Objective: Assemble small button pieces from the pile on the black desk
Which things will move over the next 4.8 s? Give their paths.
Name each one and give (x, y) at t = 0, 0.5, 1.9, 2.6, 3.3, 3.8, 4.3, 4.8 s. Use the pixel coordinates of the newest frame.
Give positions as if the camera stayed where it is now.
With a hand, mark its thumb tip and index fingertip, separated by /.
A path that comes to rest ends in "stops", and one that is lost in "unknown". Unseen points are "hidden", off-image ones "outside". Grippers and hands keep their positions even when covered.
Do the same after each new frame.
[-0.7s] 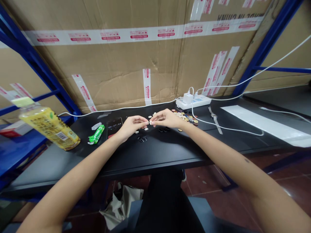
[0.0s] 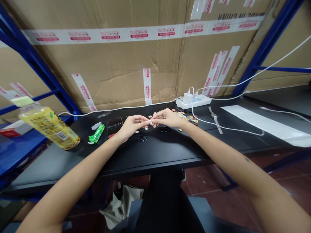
small white button piece: (150, 122) (151, 123) (151, 121) (151, 122) (159, 117) (169, 113) hidden hidden
left hand: (150, 123)/(149, 122) (151, 124)/(150, 123) (150, 122)/(150, 120) (151, 123)/(151, 122) (146, 120)/(147, 119) (143, 125)/(145, 125) stops
right hand: (152, 123)/(149, 123) (153, 124)/(149, 122) (153, 123)/(152, 120) (152, 124)/(151, 121) (161, 118)/(158, 117) (169, 114)/(167, 115) (164, 117)/(161, 118) (159, 120)/(156, 118)

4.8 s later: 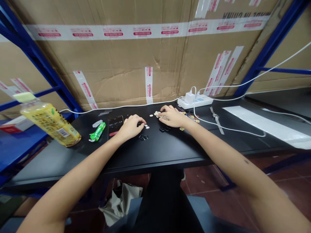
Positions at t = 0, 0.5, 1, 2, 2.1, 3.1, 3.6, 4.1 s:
left hand: (144, 124)/(146, 125) (144, 124)/(148, 123) (141, 121)/(144, 122) (136, 124)/(135, 126) (136, 125)/(135, 127) (150, 125)/(150, 125) (147, 124)/(150, 124) (149, 126)/(149, 127)
right hand: (160, 119)/(157, 117) (158, 124)/(156, 122) (158, 124)/(157, 123) (159, 122)/(158, 123) (159, 122)/(158, 123) (154, 125)/(153, 125) (155, 123)/(155, 124) (156, 123)/(156, 124)

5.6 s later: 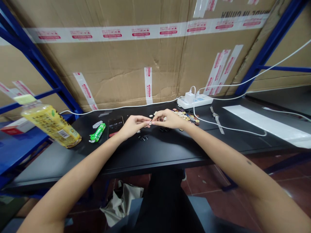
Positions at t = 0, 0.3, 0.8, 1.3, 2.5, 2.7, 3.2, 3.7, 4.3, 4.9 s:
small white button piece: (150, 123) (150, 122) (150, 123) (150, 123) (151, 120) (151, 121) (151, 122) (152, 122) (158, 114) hidden
left hand: (151, 123)/(153, 121) (151, 123)/(151, 121) (152, 123)/(151, 122) (151, 123)/(150, 122) (151, 121)/(151, 120) (151, 121)/(151, 120) (152, 123)/(151, 122) (152, 123)/(151, 122) (145, 118)/(146, 116) (137, 121)/(140, 120)
right hand: (153, 125)/(152, 124) (154, 120)/(153, 121) (160, 123)/(159, 123) (154, 120)/(152, 119) (153, 123)/(152, 120) (153, 123)/(152, 121) (153, 125)/(153, 123) (154, 125)/(152, 123) (158, 116)/(157, 115) (166, 114)/(164, 115)

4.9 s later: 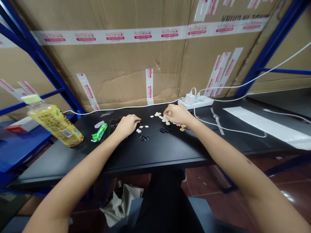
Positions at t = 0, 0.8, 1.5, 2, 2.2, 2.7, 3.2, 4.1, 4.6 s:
small white button piece: (146, 127) (146, 127) (146, 127) (148, 127) (149, 127) (150, 128) (153, 129) (152, 124) (152, 124)
left hand: (138, 121)/(141, 121) (140, 121)/(142, 123) (146, 121)/(146, 121) (152, 124)/(152, 123) (151, 124)/(151, 122) (150, 128)/(150, 128) (153, 129)/(152, 129) (152, 123)/(154, 122) (152, 123)/(154, 123)
right hand: (167, 115)/(165, 115) (163, 118)/(161, 119) (159, 119)/(157, 120) (153, 124)/(152, 125) (153, 124)/(153, 125) (156, 121)/(155, 121) (156, 122)/(154, 121) (156, 124)/(154, 124) (156, 124)/(154, 124)

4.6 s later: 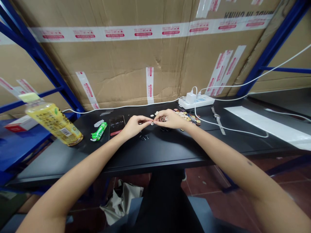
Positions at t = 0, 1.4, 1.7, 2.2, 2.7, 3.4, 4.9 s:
right hand: (156, 123)/(154, 124) (166, 115)/(164, 115) (163, 117)/(162, 120) (157, 118)/(152, 114) (157, 124)/(155, 122) (155, 124)/(153, 122) (155, 122)/(152, 120)

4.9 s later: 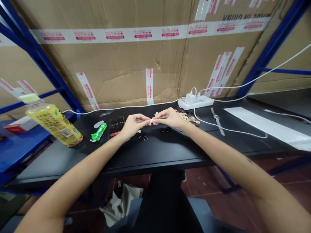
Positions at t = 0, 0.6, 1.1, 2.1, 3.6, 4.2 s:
small white button piece: (151, 121) (157, 115) hidden hidden hidden hidden
left hand: (151, 121)/(150, 120) (149, 118)/(149, 117) (150, 120)/(150, 119) (149, 120)/(151, 121) (140, 123)/(141, 123) (142, 124)/(142, 124)
right hand: (154, 123)/(152, 121) (158, 118)/(157, 116) (168, 114)/(164, 111) (157, 119)/(154, 117) (158, 125)/(156, 124) (158, 127)/(158, 126)

